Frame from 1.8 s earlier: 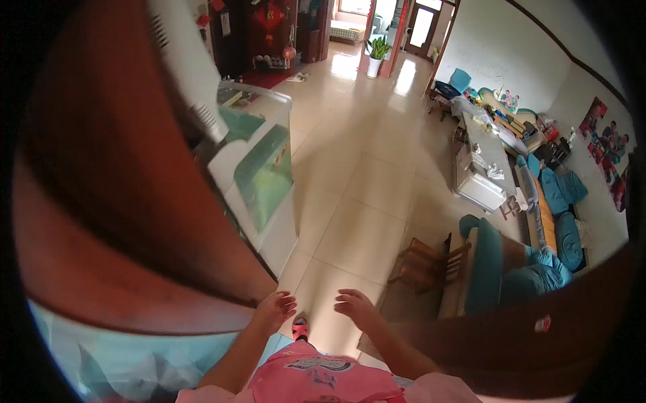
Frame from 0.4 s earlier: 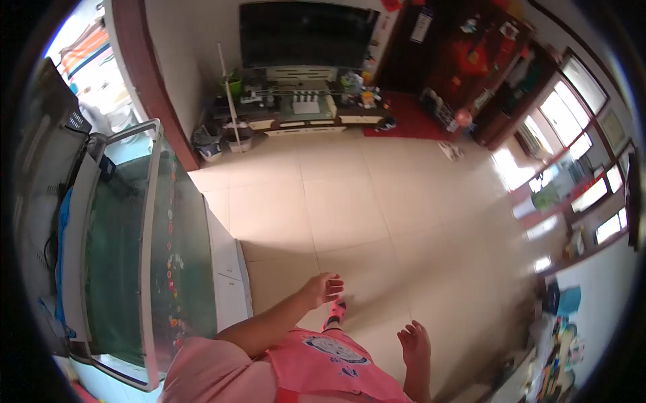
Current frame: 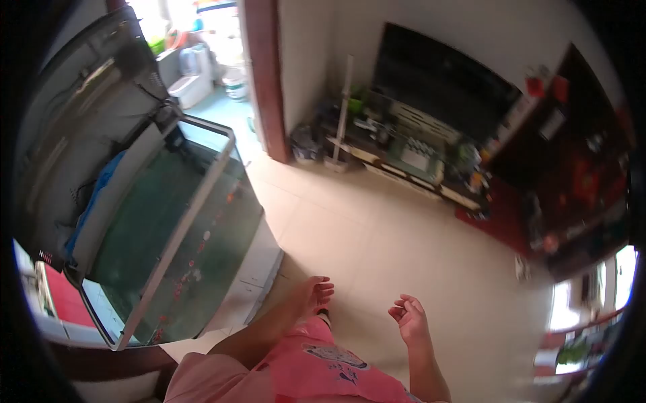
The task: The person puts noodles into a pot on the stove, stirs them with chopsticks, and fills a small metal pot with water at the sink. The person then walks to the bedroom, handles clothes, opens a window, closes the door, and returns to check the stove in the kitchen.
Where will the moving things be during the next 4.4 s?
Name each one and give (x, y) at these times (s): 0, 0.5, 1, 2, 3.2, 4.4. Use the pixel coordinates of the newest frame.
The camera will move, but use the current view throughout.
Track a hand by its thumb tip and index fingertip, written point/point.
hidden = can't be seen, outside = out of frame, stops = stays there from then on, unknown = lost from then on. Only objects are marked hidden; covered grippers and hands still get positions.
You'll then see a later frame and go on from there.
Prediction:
wooden door with patterned frosted glass: hidden hidden (170, 66) (170, 66) (111, 101) (143, 67)
left hand: (321, 278)/(327, 280) (307, 155)/(313, 155) (266, 108)/(270, 110) (172, 90)/(173, 92) (127, 107)/(130, 108) (179, 70)/(178, 75)
right hand: (408, 302)/(403, 297) (373, 157)/(368, 157) (309, 85)/(305, 87) (224, 68)/(222, 71) (199, 72)/(199, 75) (201, 70)/(202, 64)

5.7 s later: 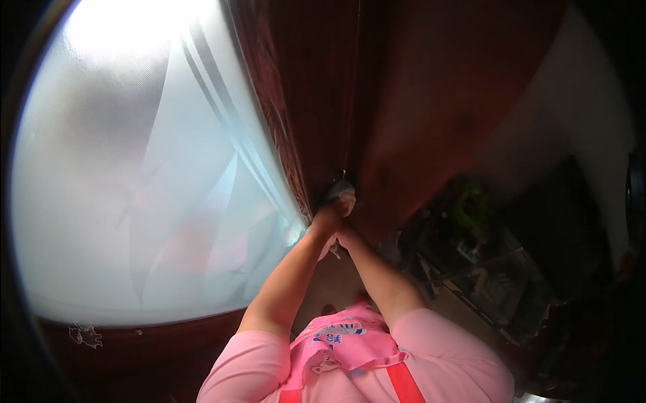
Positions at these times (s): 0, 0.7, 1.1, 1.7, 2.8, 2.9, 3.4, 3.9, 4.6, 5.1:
wooden door with patterned frosted glass: (172, 181) (220, 215) (305, 236) hidden hidden hidden hidden hidden hidden hidden
left hand: (346, 208)/(344, 206) (356, 207)/(355, 208) (349, 208)/(343, 198) (487, 337)/(484, 330) unknown
right hand: (322, 220)/(330, 206) (360, 234)/(363, 215) (447, 316)/(452, 307) (480, 400)/(480, 398) unknown

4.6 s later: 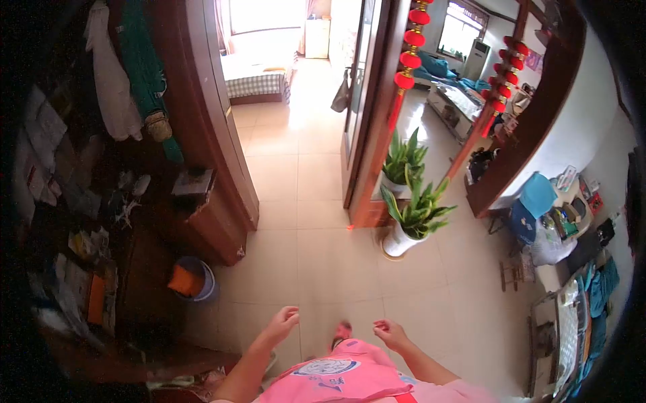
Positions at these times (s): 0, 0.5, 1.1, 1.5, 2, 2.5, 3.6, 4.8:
grey cloth bag: (341, 97) (341, 97) (341, 97) (341, 97) (339, 94) (337, 90) (231, 96) (165, 96)
left hand: (298, 315)/(297, 310) (274, 190)/(273, 194) (266, 102)/(266, 106) (260, 90)/(259, 93) (287, 59)/(287, 62) (305, 57)/(306, 59) (234, 68)/(232, 65) (160, 78)/(156, 79)
right hand: (373, 330)/(374, 325) (319, 153)/(318, 153) (307, 91)/(309, 90) (329, 70)/(329, 67) (337, 64)/(338, 64) (335, 61)/(336, 60) (232, 64)/(231, 64) (158, 72)/(156, 72)

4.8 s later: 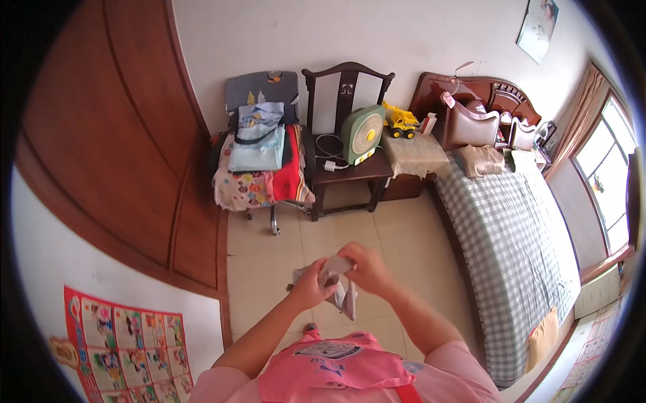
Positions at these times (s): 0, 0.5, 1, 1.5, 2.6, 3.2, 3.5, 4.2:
grey cloth bag: (335, 285) (322, 131) (317, 101) (315, 96) (314, 98) (314, 105) (315, 97) hidden
left hand: (336, 286)/(329, 260) (312, 142)/(299, 132) (296, 100)/(289, 93) (301, 84)/(295, 79) (306, 95)/(299, 91) (306, 99)/(299, 95) (300, 103)/(291, 99) (295, 314)/(280, 327)
right hand: (345, 271)/(340, 259) (327, 85)/(322, 76) (315, 63)/(314, 59) (307, 62)/(307, 61) (303, 63)/(297, 64) (304, 67)/(303, 68) (311, 65)/(310, 65) (269, 275)/(269, 278)

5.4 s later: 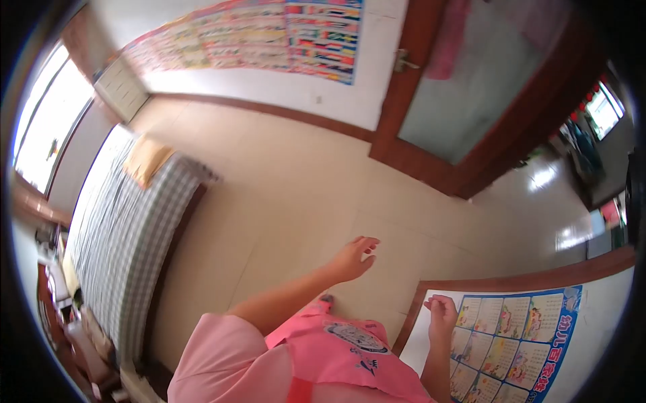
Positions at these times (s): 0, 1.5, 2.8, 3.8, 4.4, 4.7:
wooden door with plain frosted glass and metal handle: (474, 86) (467, 30) hidden hidden hidden hidden
left hand: (373, 257)/(377, 243) (439, 63)/(434, 56) (245, 73)/(238, 73) (160, 62)/(157, 63) (127, 81)/(128, 83) (123, 73)/(123, 74)
right hand: (436, 300)/(433, 298) (492, 86)/(492, 86) (284, 43)/(283, 43) (181, 44)/(181, 45) (145, 60)/(145, 60) (141, 59)/(142, 59)

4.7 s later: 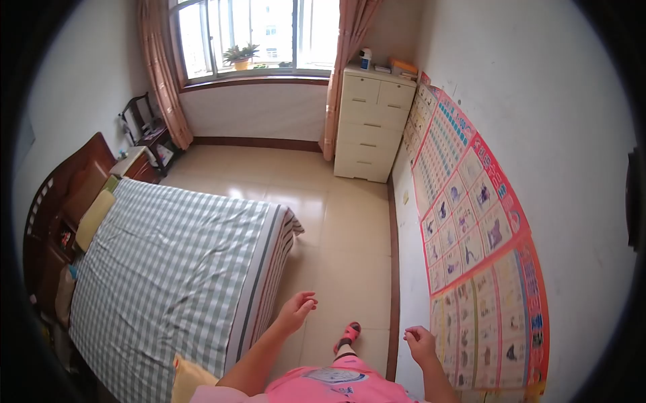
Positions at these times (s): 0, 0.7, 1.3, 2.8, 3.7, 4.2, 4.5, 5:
sliding window pane with latch: (318, 35) (318, 35) (318, 35) (301, 29) (282, 32) (279, 32) stops
metal-framed sliding window pane: hidden (323, 37) (323, 37) (323, 37) (311, 42) (288, 40) (282, 38) (273, 37)
left hand: (312, 302)/(313, 295) (291, 140)/(290, 141) (290, 86)/(290, 87) (278, 51)/(279, 50) (269, 50)/(273, 45) (269, 50)/(271, 45) unknown
right hand: (407, 333)/(407, 331) (347, 131)/(346, 132) (324, 79)/(323, 79) (287, 48)/(290, 45) (309, 38)/(313, 40) (296, 42)/(298, 42) (292, 42)/(297, 42) (285, 43)/(288, 41)

